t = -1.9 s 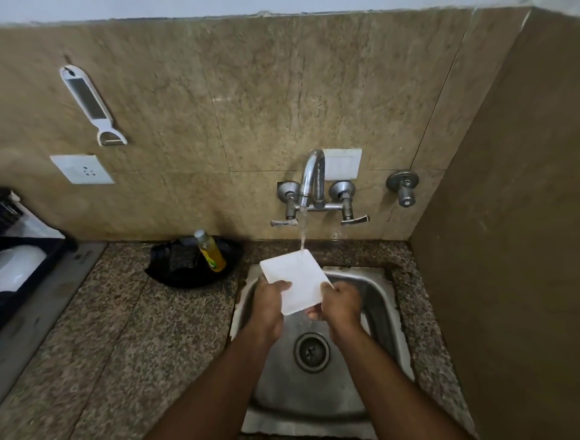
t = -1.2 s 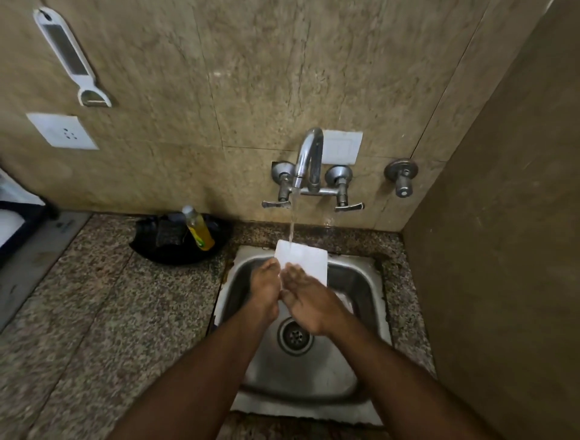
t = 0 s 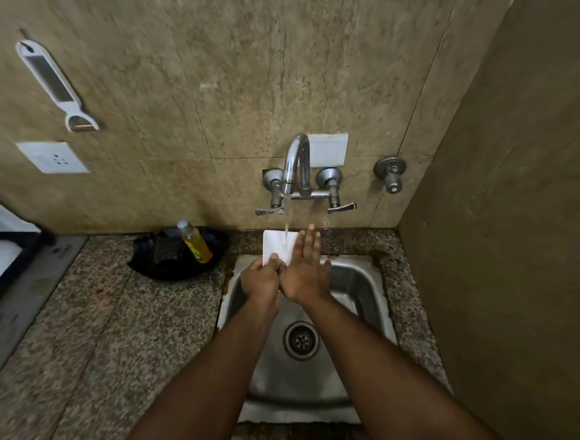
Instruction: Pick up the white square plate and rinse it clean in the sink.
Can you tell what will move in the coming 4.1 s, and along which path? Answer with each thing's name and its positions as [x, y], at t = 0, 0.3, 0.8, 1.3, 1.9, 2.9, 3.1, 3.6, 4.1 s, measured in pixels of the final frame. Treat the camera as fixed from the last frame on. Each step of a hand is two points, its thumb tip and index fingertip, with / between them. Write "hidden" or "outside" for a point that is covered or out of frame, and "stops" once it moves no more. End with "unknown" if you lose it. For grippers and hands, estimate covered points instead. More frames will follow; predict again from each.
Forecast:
white square plate: [284, 251] [287, 271] [295, 267] [296, 254] [291, 267] [305, 253] [304, 257] [285, 275] [294, 263]
left hand: [278, 257]/[281, 258] [281, 262]/[276, 273] [277, 248]/[275, 270] [291, 251]/[307, 256] [269, 240]/[282, 249] [284, 263]/[290, 236] [283, 269]/[285, 239] [263, 284]/[274, 264] [266, 238]/[286, 258]
right hand: [278, 256]/[305, 231] [302, 256]/[317, 244] [315, 253]/[322, 256] [290, 250]/[295, 248] [300, 249]/[310, 227] [324, 263]/[322, 245] [324, 263]/[319, 246] [304, 273]/[302, 262] [317, 281]/[309, 274]

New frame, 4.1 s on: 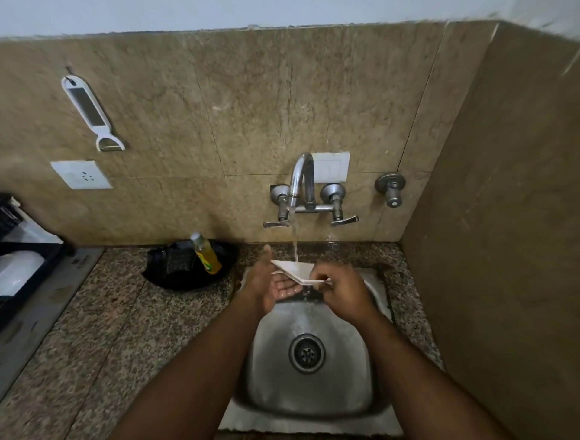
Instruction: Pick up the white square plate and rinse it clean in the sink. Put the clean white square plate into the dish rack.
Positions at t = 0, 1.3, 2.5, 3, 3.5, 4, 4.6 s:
white square plate: [300, 272] [300, 264] [303, 230] [305, 222] [305, 232] [278, 282] [71, 267]
left hand: [274, 248]/[292, 268] [272, 264]/[278, 260] [266, 235]/[269, 229] [265, 227]/[267, 219] [264, 236]/[269, 231] [243, 290]/[245, 286] [9, 290]/[5, 291]
right hand: [322, 290]/[314, 282] [333, 268]/[330, 266] [343, 230]/[333, 218] [344, 221]/[337, 209] [344, 231]/[337, 222] [309, 275]/[302, 275] [114, 266]/[111, 265]

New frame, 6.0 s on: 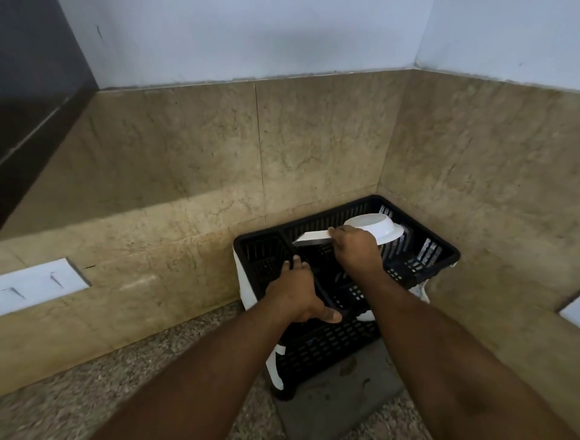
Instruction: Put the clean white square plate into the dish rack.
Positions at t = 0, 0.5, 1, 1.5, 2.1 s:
white square plate: [314, 239] [319, 249] stops
left hand: [338, 319]/[302, 256] [337, 321]/[302, 258] [337, 320]/[302, 257] [338, 315]/[315, 274] unknown
right hand: [342, 248]/[337, 235] [351, 257]/[338, 244] [336, 261]/[338, 249] [348, 283]/[347, 255] unknown

